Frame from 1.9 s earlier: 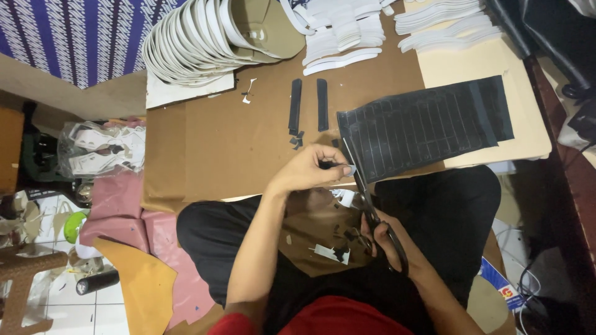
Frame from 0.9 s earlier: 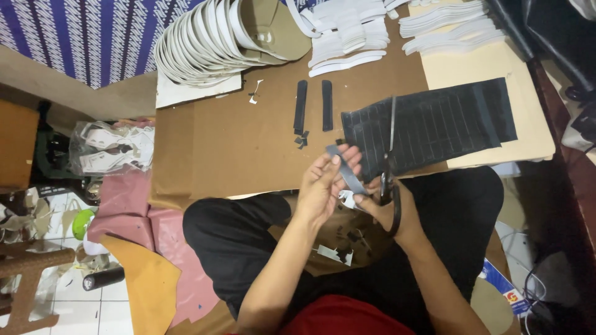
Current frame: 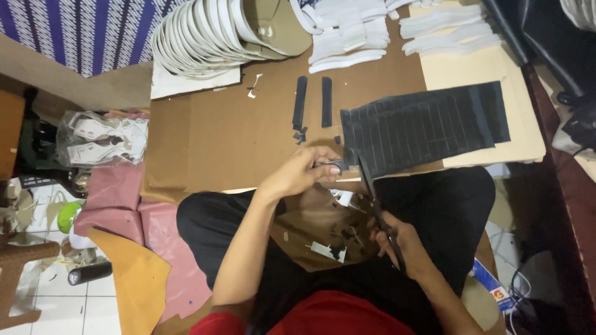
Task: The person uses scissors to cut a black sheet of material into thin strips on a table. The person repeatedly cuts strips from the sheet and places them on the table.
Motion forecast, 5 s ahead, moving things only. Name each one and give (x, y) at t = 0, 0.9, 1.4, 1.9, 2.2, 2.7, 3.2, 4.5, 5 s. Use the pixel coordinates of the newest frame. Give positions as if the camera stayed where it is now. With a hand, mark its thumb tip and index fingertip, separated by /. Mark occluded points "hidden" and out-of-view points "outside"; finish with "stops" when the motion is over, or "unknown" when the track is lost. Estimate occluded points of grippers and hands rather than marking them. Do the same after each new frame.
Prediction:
large black-handled scissors: (378, 210) (370, 217) (372, 218) (384, 186) (386, 174) (389, 161) (399, 164) (420, 170) (438, 173)
black sheet with marked lines: (422, 136) (422, 136) (422, 136) (422, 136) (422, 136) (422, 136) (422, 136) (421, 140) (385, 132)
thin black strip: (330, 167) (331, 167) (327, 165) (350, 209) (336, 184) (325, 106) (330, 92) (325, 102) (325, 102)
left hand: (338, 173)/(341, 164) (343, 174)/(341, 182) (342, 173)/(340, 181) (354, 229)/(359, 205) (329, 191)/(326, 177) (323, 114)/(318, 113) (325, 109)/(320, 107) (363, 143)/(358, 141) (326, 115)/(330, 108)
right hand: (377, 234)/(368, 230) (372, 245)/(374, 244) (371, 237)/(374, 241) (358, 218)/(367, 215) (361, 203)/(373, 197) (359, 180)/(375, 178) (367, 181)/(380, 180) (398, 181)/(404, 189) (411, 185)/(422, 190)

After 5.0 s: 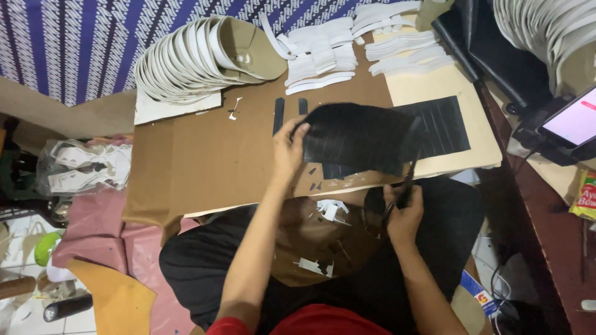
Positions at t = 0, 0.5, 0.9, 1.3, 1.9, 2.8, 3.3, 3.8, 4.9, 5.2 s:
large black-handled scissors: (410, 175) (444, 150) (438, 145) (424, 198) (441, 166) (445, 164) (446, 167) (431, 162) (353, 203) (353, 202)
black sheet with marked lines: (359, 138) (358, 149) (352, 154) (379, 142) (394, 152) (386, 148) (387, 150) (382, 131) (378, 139) (378, 138)
left hand: (306, 125)/(310, 119) (291, 147)/(292, 144) (292, 132)/(293, 126) (371, 176)/(366, 160) (341, 141)/(338, 124) (326, 170)/(313, 161) (338, 185)/(334, 178) (346, 169)/(341, 152) (338, 173)/(334, 156) (337, 174)/(334, 157)
right hand: (387, 187)/(397, 192) (419, 158)/(422, 165) (393, 165)/(418, 162) (372, 186)/(390, 193) (398, 165)/(418, 173) (404, 160)/(419, 169) (406, 161)/(420, 171) (411, 169)/(412, 175) (350, 210)/(352, 232) (352, 210)/(351, 231)

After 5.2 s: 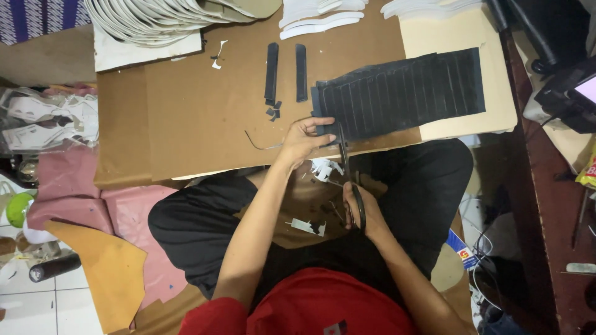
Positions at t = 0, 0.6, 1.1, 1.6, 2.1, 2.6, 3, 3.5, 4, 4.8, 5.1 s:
large black-handled scissors: (348, 173) (349, 176) (349, 178) (348, 167) (349, 168) (348, 161) (348, 161) (347, 152) (346, 151) (349, 139) (367, 120)
black sheet with marked lines: (379, 100) (380, 103) (382, 106) (386, 113) (386, 113) (387, 118) (386, 118) (385, 119) (384, 119) (395, 114) (395, 114)
thin black strip: hidden hidden hidden hidden hidden hidden hidden hidden hidden (329, 137) (316, 148)
left hand: (331, 141)/(328, 122) (333, 142)/(329, 124) (333, 139)/(327, 117) (334, 144)/(327, 121) (335, 142)/(329, 118) (339, 141)/(330, 115) (341, 141)/(331, 113) (340, 132)/(330, 105) (338, 131)/(328, 106) (338, 135)/(330, 107) (332, 144)/(334, 122)
right hand: (347, 182)/(344, 203) (347, 180)/(345, 206) (343, 183)/(345, 211) (348, 173)/(342, 200) (345, 174)/(347, 203) (346, 167)/(341, 193) (344, 167)/(344, 197) (343, 157)/(343, 187) (342, 155)/(344, 186) (347, 142)/(343, 176) (350, 133)/(344, 149)

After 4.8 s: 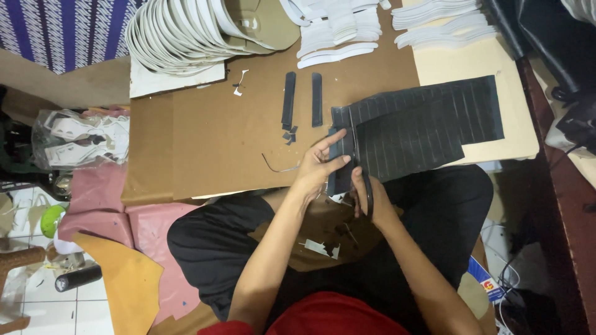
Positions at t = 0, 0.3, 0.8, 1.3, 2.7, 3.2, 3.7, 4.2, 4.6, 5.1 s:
large black-handled scissors: (360, 164) (377, 146) (400, 148) (352, 195) (355, 203) (356, 206) (356, 209) (355, 214) stops
thin black strip: (341, 162) (328, 172) (334, 157) (306, 162) (309, 153) (315, 139) (320, 132) (330, 134) (331, 135) (336, 142)
left hand: (349, 160)/(343, 132) (343, 169)/(346, 148) (358, 179)/(356, 162) (337, 165)/(327, 149) (339, 163)/(329, 148) (335, 160)/(321, 143) (337, 163)/(327, 138) (332, 167)/(334, 137) (335, 165)/(333, 130) (338, 172)/(338, 137)
right hand: (358, 167)/(354, 199) (361, 159)/(356, 174) (358, 164)/(368, 162) (348, 216)/(334, 208) (358, 225)/(349, 232) (355, 225)/(348, 236) (359, 224)/(348, 236) (356, 235)/(353, 244) (351, 236)/(350, 245) (351, 232)/(347, 240)

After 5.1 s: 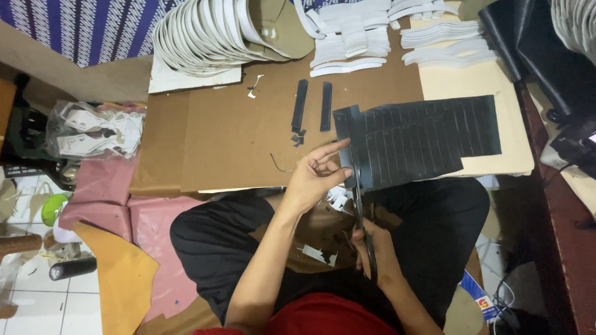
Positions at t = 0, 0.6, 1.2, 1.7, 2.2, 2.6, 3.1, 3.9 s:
thin black strip: (346, 147) (353, 162) (352, 170) (358, 181) (359, 187) (327, 178) stops
left hand: (347, 176)/(348, 143) (353, 179)/(351, 143) (351, 168)/(348, 132) (357, 179)/(354, 145) (358, 185)/(355, 152) (335, 164)/(330, 142) (337, 168)/(337, 161) (335, 170)/(336, 165)
right hand: (356, 233)/(351, 243) (360, 235)/(352, 238) (354, 234)/(352, 244) (358, 227)/(349, 228) (358, 226)/(349, 223) (356, 237)/(350, 241) (351, 244)/(360, 246) (355, 240)/(364, 251)

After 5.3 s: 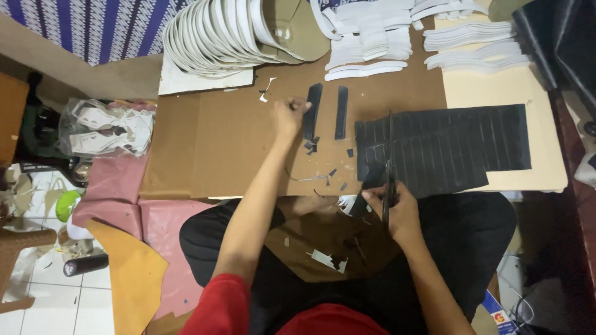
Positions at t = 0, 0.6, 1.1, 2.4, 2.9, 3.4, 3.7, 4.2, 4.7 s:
large black-handled scissors: (388, 173) (410, 182) (411, 179) (416, 177) (419, 173) (431, 186) (384, 235) (374, 227) (373, 224)
black sheet with marked lines: (431, 164) (431, 164) (431, 164) (431, 164) (422, 169) (422, 152) (419, 151) (417, 158) (416, 160)
left hand: (308, 105)/(305, 105) (341, 131)/(334, 132) (361, 178)/(356, 174) (366, 179)/(353, 160) (376, 186)/(363, 182) (373, 168)/(365, 164) (367, 180)/(371, 161) (369, 188)/(367, 165) (370, 189)/(366, 168)
right hand: (364, 194)/(378, 196) (385, 186)/(401, 188) (389, 190)/(403, 192) (396, 185)/(406, 187) (397, 183)/(405, 184) (409, 200)/(409, 204) (380, 254)/(369, 258) (370, 235)/(365, 255) (369, 233)/(365, 254)

